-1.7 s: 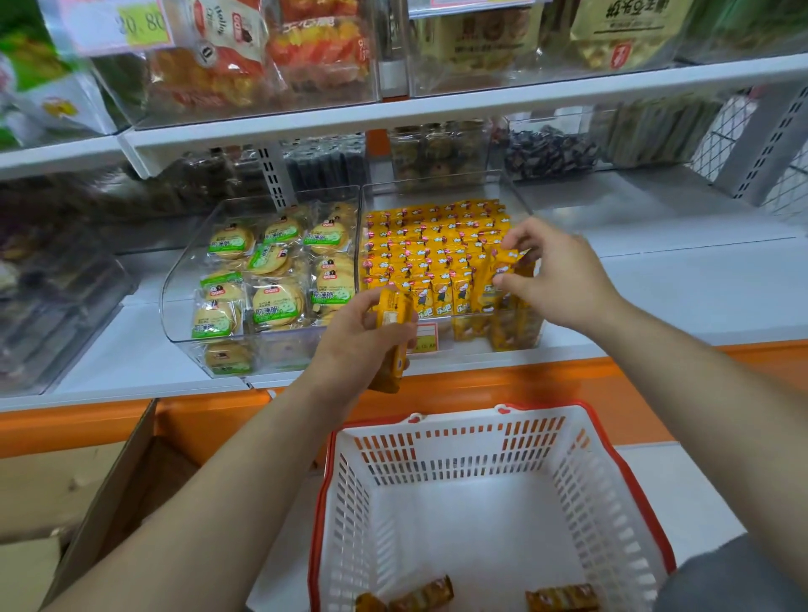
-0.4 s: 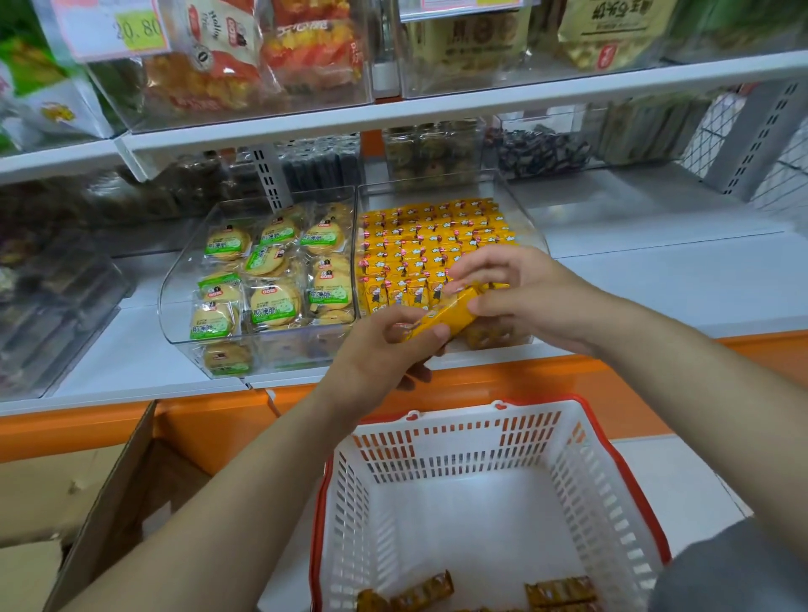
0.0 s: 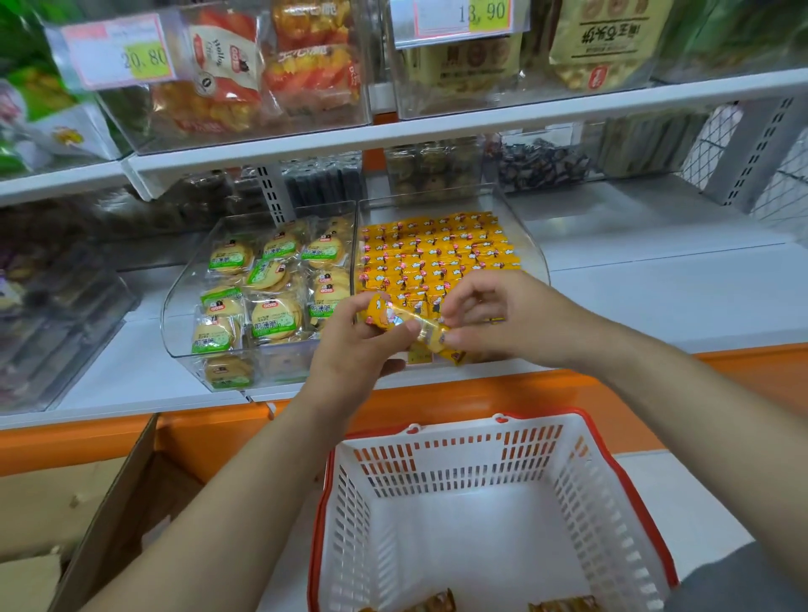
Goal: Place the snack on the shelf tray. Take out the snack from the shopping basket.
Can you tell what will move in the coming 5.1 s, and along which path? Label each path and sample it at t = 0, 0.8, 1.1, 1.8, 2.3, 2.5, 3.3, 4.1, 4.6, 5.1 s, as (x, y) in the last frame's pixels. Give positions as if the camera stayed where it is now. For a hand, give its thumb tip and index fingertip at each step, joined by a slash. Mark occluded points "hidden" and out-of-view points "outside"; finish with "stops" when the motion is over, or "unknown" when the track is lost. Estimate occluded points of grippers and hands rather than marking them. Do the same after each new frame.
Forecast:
yellow snack packet: (414, 327) (445, 293) hidden hidden hidden hidden hidden hidden hidden hidden
yellow snack packet: (564, 606) (564, 606) (564, 606) (564, 606) (564, 606) outside (535, 584) (500, 490) (534, 425) (497, 365)
yellow snack packet: hidden hidden hidden outside outside outside outside (476, 485) (495, 416) (461, 362)
yellow snack packet: hidden hidden hidden hidden hidden hidden outside (459, 500) (459, 426) (429, 387)
yellow snack packet: (432, 603) (432, 603) (432, 603) (432, 603) (432, 603) outside (443, 579) (428, 499) (417, 431) (385, 388)
left hand: (416, 324)/(396, 298) (463, 303)/(447, 273) (455, 302)/(462, 305) (470, 509)/(463, 498) outside/(435, 593) outside (460, 601)/(439, 570) (456, 471)/(459, 470) (466, 398)/(450, 379) (417, 353)/(416, 352)
right hand: (443, 342)/(442, 315) (509, 321)/(526, 252) (508, 321)/(528, 250) (539, 505)/(540, 495) (541, 609)/(538, 588) outside outside/(544, 591) (466, 503)/(469, 460) (485, 429)/(475, 378) (460, 376)/(456, 337)

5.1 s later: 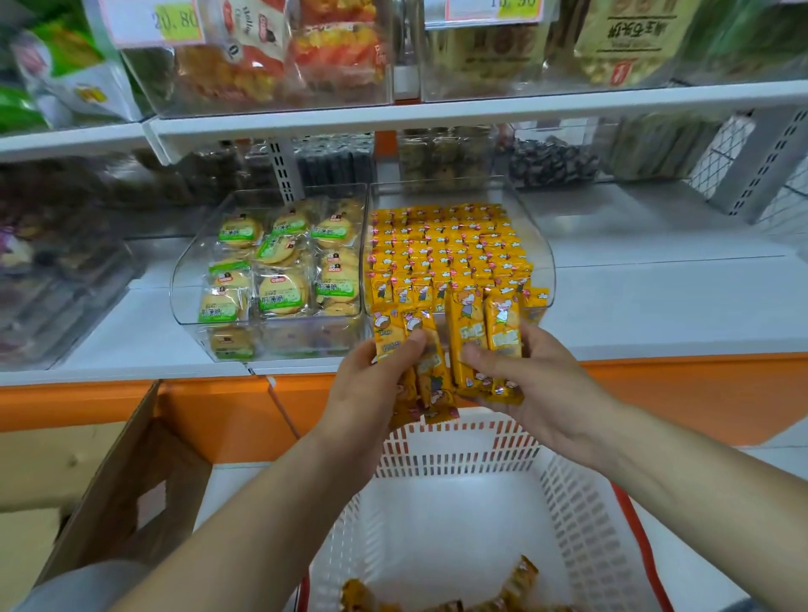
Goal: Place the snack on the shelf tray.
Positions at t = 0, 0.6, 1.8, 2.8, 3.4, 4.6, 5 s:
yellow snack packet: (505, 343) (485, 345) (461, 288) (442, 298) hidden hidden hidden
yellow snack packet: (468, 341) (445, 342) (381, 332) (367, 325) (404, 328) (419, 297) hidden
yellow snack packet: (433, 366) (414, 356) (355, 339) (343, 333) (365, 335) (356, 336) (375, 331)
yellow snack packet: (394, 360) (379, 359) (315, 322) (307, 318) (327, 317) (314, 329) (337, 330)
left hand: (424, 332)/(421, 333) (410, 324)/(408, 325) (386, 325)/(360, 313) (371, 317)/(346, 308) (395, 319)/(384, 311) (355, 326)/(360, 321) (376, 327)/(374, 308)
right hand: (466, 355)/(461, 320) (459, 366)/(450, 323) (443, 263)/(456, 241) (436, 299)/(437, 295) (398, 303)/(387, 280) (418, 298)/(415, 297) (381, 292)/(368, 270)

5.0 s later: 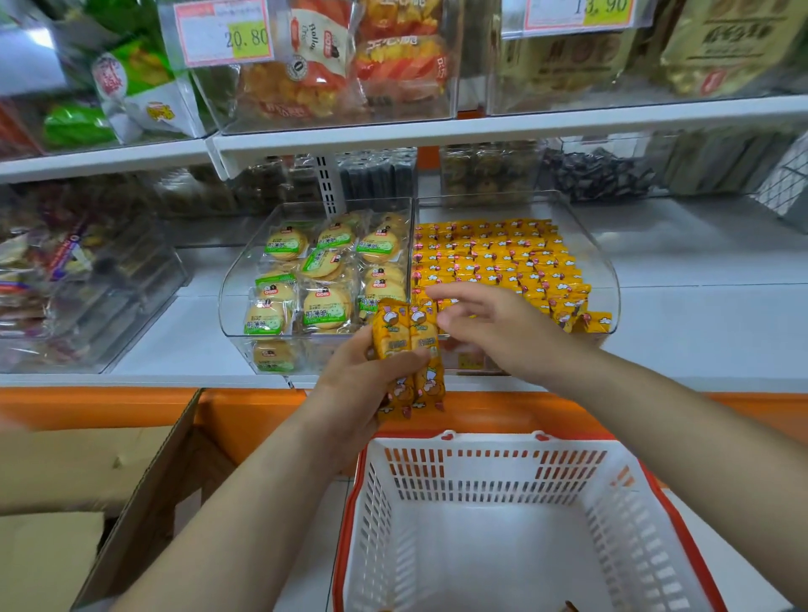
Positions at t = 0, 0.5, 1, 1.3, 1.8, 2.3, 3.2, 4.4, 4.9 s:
yellow snack packet: (427, 355) (446, 324) (441, 332) (458, 287) (451, 317) hidden hidden hidden hidden
yellow snack packet: (394, 356) (377, 347) (374, 343) (375, 338) (381, 339) (404, 350) (452, 260) hidden hidden
left hand: (429, 351)/(424, 330) (402, 326)/(411, 336) (398, 331)/(398, 331) (397, 328)/(386, 323) (396, 334)/(381, 324) (421, 355)/(388, 323) (415, 327)/(388, 296) (498, 350)/(485, 304) (489, 362)/(480, 305)
right hand: (434, 314)/(420, 289) (445, 302)/(443, 281) (426, 340)/(428, 272) (449, 290)/(465, 258) (441, 322)/(438, 319) (431, 338)/(422, 335) (450, 256)/(450, 230) (491, 347)/(490, 296) (540, 354)/(554, 325)

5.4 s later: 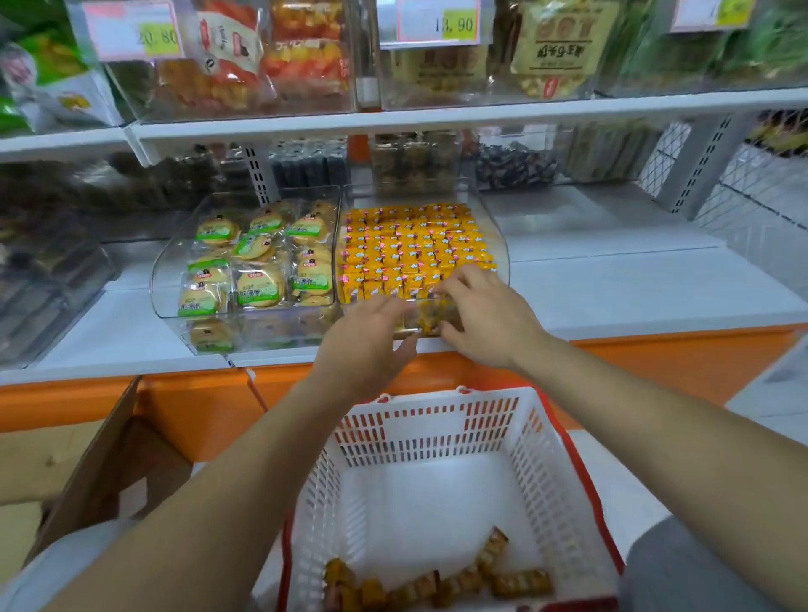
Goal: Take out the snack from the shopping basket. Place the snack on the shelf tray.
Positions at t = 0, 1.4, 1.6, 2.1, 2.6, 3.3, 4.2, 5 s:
yellow snack packet: (520, 583) (524, 591) (512, 587) (464, 472) (448, 370) (475, 251) (487, 290) (489, 288)
yellow snack packet: (491, 551) (493, 573) (489, 566) (460, 502) (432, 407) (416, 313) (404, 322) (418, 308)
yellow snack packet: (460, 586) (460, 579) (463, 569) (430, 501) (404, 407) (386, 299) (372, 306) (386, 290)
yellow snack packet: (414, 592) (445, 570) (446, 572) (413, 494) (377, 394) (360, 288) (349, 292) (363, 278)
left hand: (414, 335)/(413, 307) (452, 578)/(450, 569) (464, 581)/(459, 574) (440, 493)/(434, 491) (426, 395)/(415, 378) (413, 310)/(394, 292) (402, 312)/(391, 294) (413, 297)/(394, 282)
right hand: (439, 327)/(436, 292) (502, 590)/(508, 571) (488, 583)/(499, 573) (455, 490)/(457, 488) (428, 393)/(433, 377) (474, 254)/(472, 221) (491, 282)/(493, 264) (486, 269)/(488, 262)

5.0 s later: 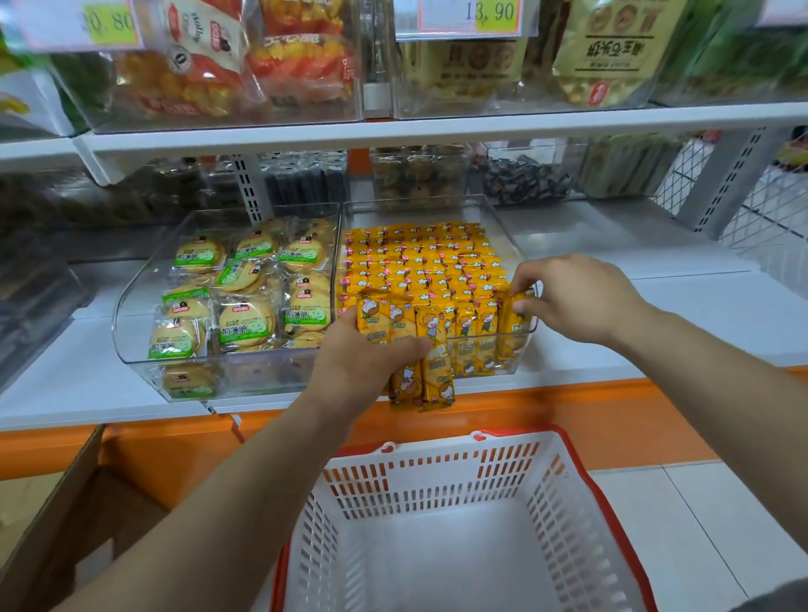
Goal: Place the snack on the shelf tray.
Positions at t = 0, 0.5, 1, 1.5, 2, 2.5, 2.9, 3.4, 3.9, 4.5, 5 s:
yellow snack packet: (513, 323) (510, 327) (512, 326) (512, 326) (512, 326) (512, 326) (512, 326) (512, 326) (512, 326) (518, 322) (512, 298)
yellow snack packet: (436, 357) (445, 345) (445, 350) (496, 281) (492, 329) (487, 336) (490, 336) hidden hidden hidden (522, 318)
yellow snack packet: (404, 352) (415, 341) (415, 345) (422, 348) (422, 349) (409, 348) (419, 357) (456, 346) (430, 272) (424, 264) (424, 264)
yellow snack packet: (374, 338) (384, 329) (383, 333) (389, 333) (390, 341) (377, 340) (387, 349) (427, 339) (419, 262) (406, 259) (406, 259)
left hand: (428, 340)/(405, 320) (438, 328)/(403, 303) (437, 333)/(407, 308) (446, 328)/(413, 307) (432, 338)/(416, 322) (417, 344)/(404, 327) (425, 355)/(412, 334) (468, 340)/(453, 323) (448, 283)/(412, 238) (506, 292)/(500, 296) (505, 273)/(504, 278)
right hand: (510, 302)/(512, 293) (511, 308)/(507, 304) (503, 297)/(497, 277) (507, 266)/(515, 243) (491, 308)/(483, 290) (493, 354)/(483, 310) (496, 359)/(497, 330) (490, 309)/(476, 274) (528, 313)/(510, 286) (523, 323)/(506, 309) (519, 321)/(502, 297)

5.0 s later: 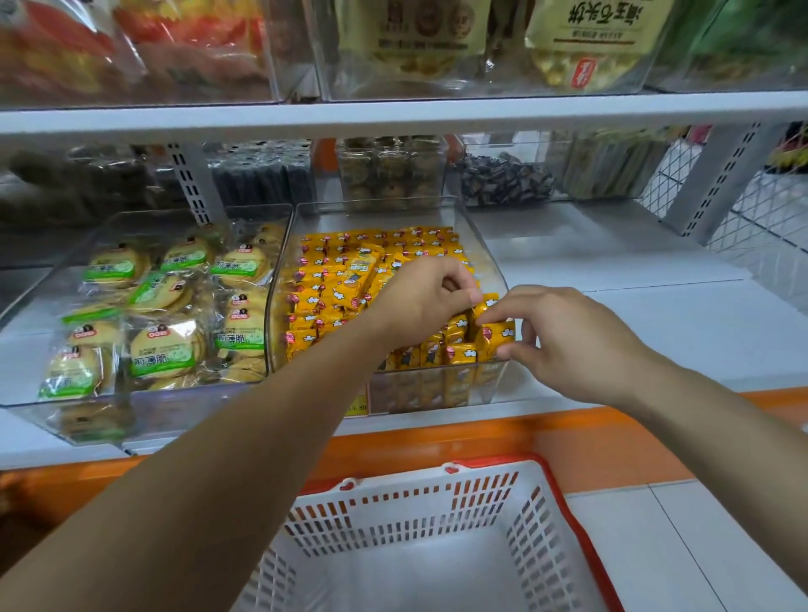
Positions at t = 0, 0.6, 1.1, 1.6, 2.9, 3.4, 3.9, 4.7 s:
yellow snack packet: (495, 343) (497, 345) (489, 370) (491, 363) hidden hidden hidden hidden
yellow snack packet: (381, 280) (381, 280) (381, 280) (381, 280) (401, 284) (409, 336) (402, 375) (432, 359)
yellow snack packet: (357, 275) (357, 275) (357, 275) (357, 275) (380, 278) (367, 336) (310, 304) (310, 328)
left hand: (477, 289)/(475, 295) (474, 278)/(468, 284) (478, 289)/(477, 293) (495, 309)/(480, 307) (401, 301)/(374, 250) (435, 375)/(379, 296) (342, 303)/(323, 276) (333, 337)/(315, 300)
right hand: (492, 347)/(472, 319) (492, 355)/(479, 331) (471, 365)/(477, 348) (479, 385)/(469, 348) (446, 333)/(442, 305) (418, 310)/(419, 277) (382, 370)/(374, 310) (426, 348)/(423, 323)

